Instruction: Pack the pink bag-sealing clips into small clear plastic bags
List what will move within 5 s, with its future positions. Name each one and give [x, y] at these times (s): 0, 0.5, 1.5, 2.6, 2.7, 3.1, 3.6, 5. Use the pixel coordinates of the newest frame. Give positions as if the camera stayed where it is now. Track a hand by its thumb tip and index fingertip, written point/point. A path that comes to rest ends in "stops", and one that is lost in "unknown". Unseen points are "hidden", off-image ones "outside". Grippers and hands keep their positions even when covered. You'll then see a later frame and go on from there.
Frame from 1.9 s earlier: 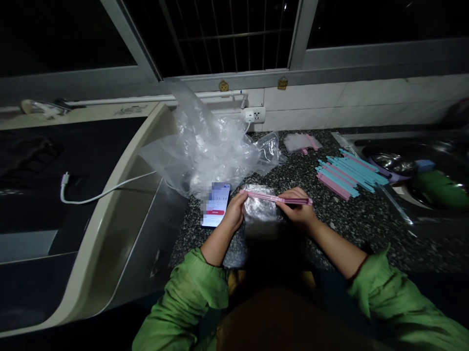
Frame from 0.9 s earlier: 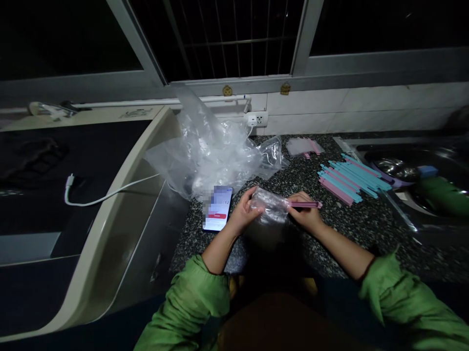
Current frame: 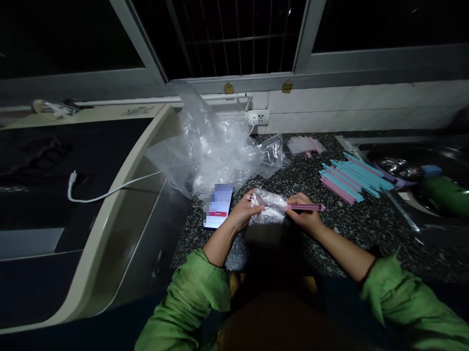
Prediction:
pink bag-sealing clip: [303, 207] [300, 205] [291, 203] [271, 201] [269, 201] [269, 202] [270, 202] [269, 207]
left hand: [267, 208]/[262, 191] [265, 200]/[265, 200] [260, 196]/[257, 200] [265, 201]/[259, 206] [266, 202]/[261, 207] [268, 203]/[261, 208] [270, 203]/[260, 210] [271, 207]/[265, 208]
right hand: [285, 206]/[286, 207] [283, 205]/[284, 206] [285, 206]/[287, 198] [286, 208]/[287, 206] [285, 209]/[286, 206] [282, 210]/[282, 207] [278, 210]/[278, 208] [277, 212]/[274, 208]

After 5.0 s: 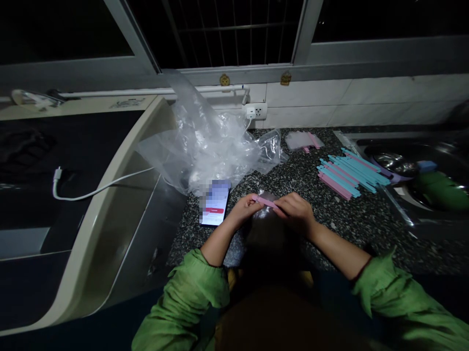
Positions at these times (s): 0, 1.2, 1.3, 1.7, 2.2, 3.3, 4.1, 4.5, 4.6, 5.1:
left hand: [268, 204]/[262, 204] [266, 203]/[264, 202] [265, 202]/[264, 203] [257, 199]/[253, 199] [262, 200]/[258, 204] [265, 202]/[261, 208] [267, 204]/[262, 204] [261, 196]/[259, 198] stops
right hand: [274, 208]/[272, 205] [276, 205]/[278, 201] [276, 205]/[279, 205] [270, 203]/[272, 204] [273, 204]/[275, 205] [276, 202]/[277, 202] [280, 200]/[280, 200] [275, 206]/[273, 199] [274, 208]/[271, 201] [279, 201]/[279, 195]

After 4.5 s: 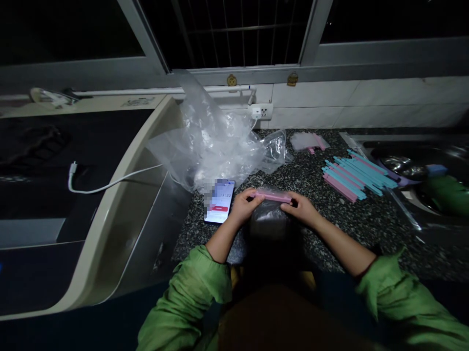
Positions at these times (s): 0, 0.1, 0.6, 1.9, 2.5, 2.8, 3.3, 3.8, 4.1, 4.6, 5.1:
pink bag-sealing clip: [273, 197] [273, 196] [272, 195] [290, 178] [315, 150] [319, 141] [316, 132] [312, 138] [311, 138] [309, 136] [312, 142]
small folded clear plastic bag: [270, 209] [269, 210] [270, 209] [284, 192] [303, 158] [305, 147] [305, 135] [301, 139] stops
left hand: [266, 195]/[264, 197] [264, 194]/[263, 196] [263, 193]/[260, 197] [276, 199]/[275, 202] [296, 175]/[290, 158] [302, 168]/[302, 153] [306, 159]/[306, 142] [305, 156]/[303, 142] [305, 157]/[304, 141] [300, 173]/[300, 162] [262, 193]/[255, 186]
right hand: [279, 206]/[277, 198] [278, 208]/[275, 201] [283, 201]/[284, 195] [299, 185]/[300, 183] [317, 162]/[319, 162] [320, 154]/[321, 155] [316, 142]/[318, 145] [312, 143]/[317, 147] [310, 144]/[316, 149] [309, 138]/[310, 139] [242, 162]/[244, 161]

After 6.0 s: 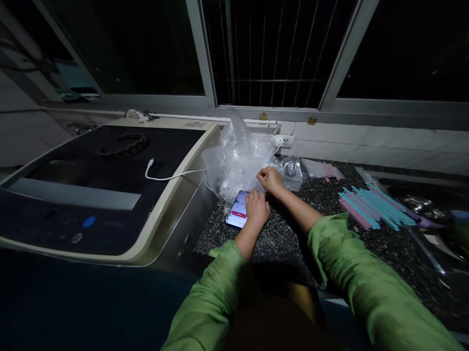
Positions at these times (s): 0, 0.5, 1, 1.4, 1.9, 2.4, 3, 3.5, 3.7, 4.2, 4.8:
clear plastic bag: [251, 177] [259, 170] [295, 177] [308, 199] [313, 212] [304, 235] [310, 240] [306, 239] stops
left hand: [265, 202]/[263, 197] [270, 206]/[268, 200] [273, 207]/[269, 200] [276, 198]/[277, 188] [309, 198]/[310, 199] [272, 269]/[276, 268] [283, 245]/[284, 233] [275, 243]/[275, 229] [275, 243]/[274, 227] [315, 288]/[321, 272] [283, 246]/[281, 225]
right hand: [257, 175]/[257, 177] [269, 156]/[268, 159] [324, 165]/[324, 169] [337, 191]/[336, 195] [342, 215]/[341, 217] [309, 270]/[311, 274] [328, 208]/[324, 222] [344, 229]/[353, 236] [349, 233]/[355, 241] [336, 218]/[336, 221] [350, 239]/[353, 246]

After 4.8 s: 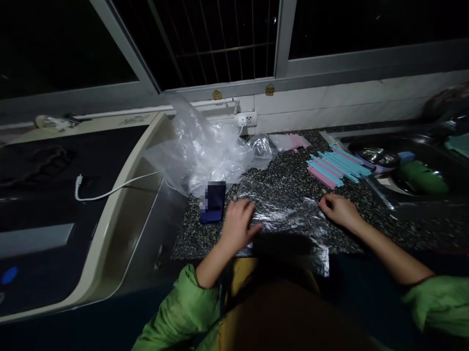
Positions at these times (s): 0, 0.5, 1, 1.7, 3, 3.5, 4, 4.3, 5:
clear plastic bag: [280, 216] [276, 218] [277, 214] [268, 211] [266, 209] [266, 210] [268, 209] [266, 209] [269, 213]
left hand: [260, 227]/[256, 208] [288, 259]/[294, 254] [270, 238]/[273, 237] [252, 224]/[251, 225] [253, 242]/[255, 234] [260, 248]/[263, 244] [276, 258]/[277, 240] [276, 254]/[280, 241] [276, 248]/[276, 252]
right hand: [320, 203]/[323, 208] [330, 212]/[333, 219] [337, 225]/[327, 215] [299, 204]/[299, 205] [301, 200]/[305, 204] [298, 199]/[301, 201] [295, 196]/[296, 198] [286, 195]/[288, 195] [293, 201]/[293, 202]

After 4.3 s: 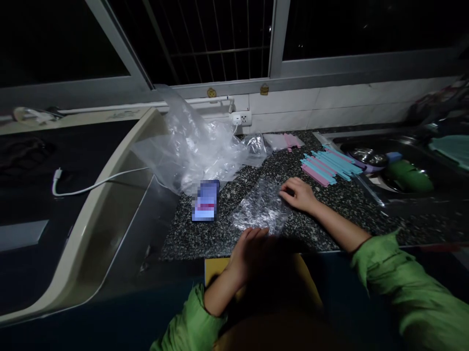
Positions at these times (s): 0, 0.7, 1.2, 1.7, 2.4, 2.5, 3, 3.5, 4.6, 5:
clear plastic bag: [260, 207] [263, 211] [269, 213] [272, 213] [282, 221] [276, 214] [265, 207] [260, 201] [262, 203] [264, 204]
left hand: [271, 253]/[274, 239] [270, 246]/[271, 250] [284, 258]/[278, 240] [267, 265]/[267, 237] [256, 234]/[264, 231] [254, 231]/[261, 231] [244, 215]/[249, 216] [243, 200]/[245, 205] [242, 200]/[238, 187] [258, 218]/[259, 217]
right hand: [281, 192]/[283, 193] [288, 198]/[287, 199] [292, 228]/[290, 229] [285, 244]/[283, 247] [311, 237]/[307, 235] [307, 232]/[302, 226] [285, 212]/[281, 210] [284, 210]/[285, 210] [281, 218]/[287, 221] [280, 216]/[282, 218]

